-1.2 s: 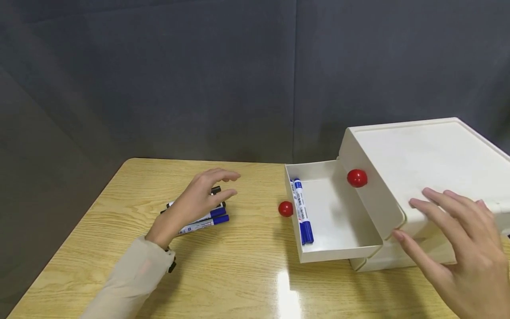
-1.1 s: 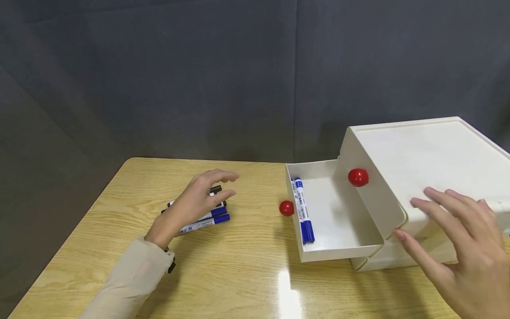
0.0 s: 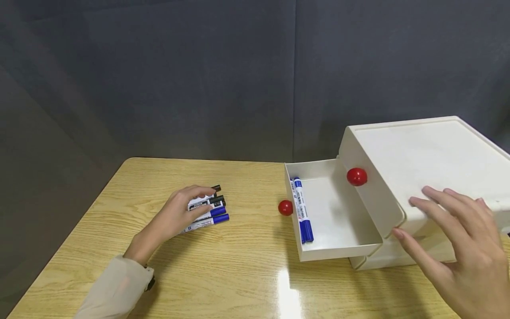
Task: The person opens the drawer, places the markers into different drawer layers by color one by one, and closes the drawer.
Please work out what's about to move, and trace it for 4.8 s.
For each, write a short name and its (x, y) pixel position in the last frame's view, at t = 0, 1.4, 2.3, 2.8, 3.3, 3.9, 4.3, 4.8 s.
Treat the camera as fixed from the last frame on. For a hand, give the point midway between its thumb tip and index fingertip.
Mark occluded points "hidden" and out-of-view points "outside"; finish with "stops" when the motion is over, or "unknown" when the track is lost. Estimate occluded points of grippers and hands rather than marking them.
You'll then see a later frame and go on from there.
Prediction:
white marker with blue cap: (203, 223) (203, 223) (203, 223) (201, 226) (201, 227) (203, 224) (207, 218) (214, 211)

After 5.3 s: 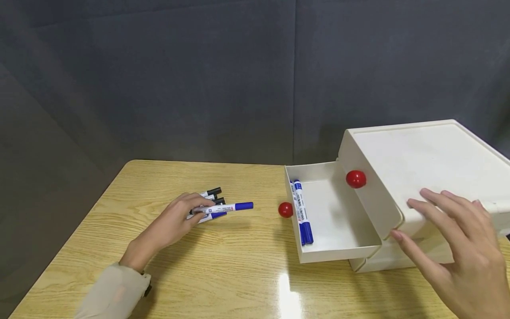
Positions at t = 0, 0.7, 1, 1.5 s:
white marker with blue cap: (222, 208) (231, 200) (239, 197) (250, 190)
left hand: (214, 207) (221, 200) (228, 196) (237, 190)

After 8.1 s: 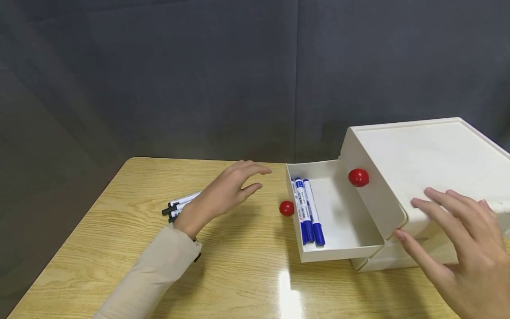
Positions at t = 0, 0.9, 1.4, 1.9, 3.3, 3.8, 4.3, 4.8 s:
white marker with blue cap: (175, 224) (175, 224) (175, 224) (175, 224) (175, 224) (175, 224) (175, 224) (201, 219)

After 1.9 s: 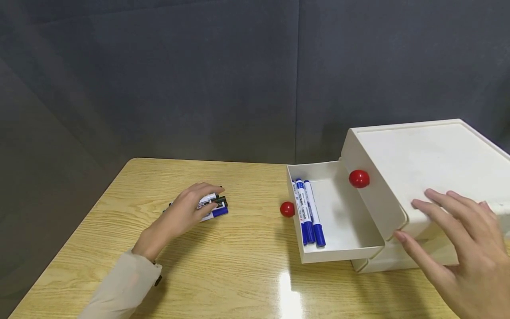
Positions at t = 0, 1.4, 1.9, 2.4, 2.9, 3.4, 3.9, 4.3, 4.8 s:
white marker with blue cap: (205, 217) (205, 217) (205, 217) (205, 217) (202, 219) (203, 222) (204, 221) (208, 218) (215, 211)
left hand: (224, 195) (201, 209) (195, 213) (192, 218) (194, 223) (195, 224) (197, 222) (200, 218) (204, 212)

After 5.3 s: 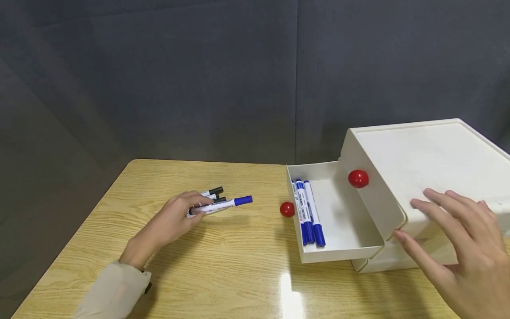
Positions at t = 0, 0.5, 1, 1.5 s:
white marker with blue cap: (222, 206) (234, 197) (245, 190) (253, 186)
left hand: (213, 206) (225, 198) (234, 191) (239, 187)

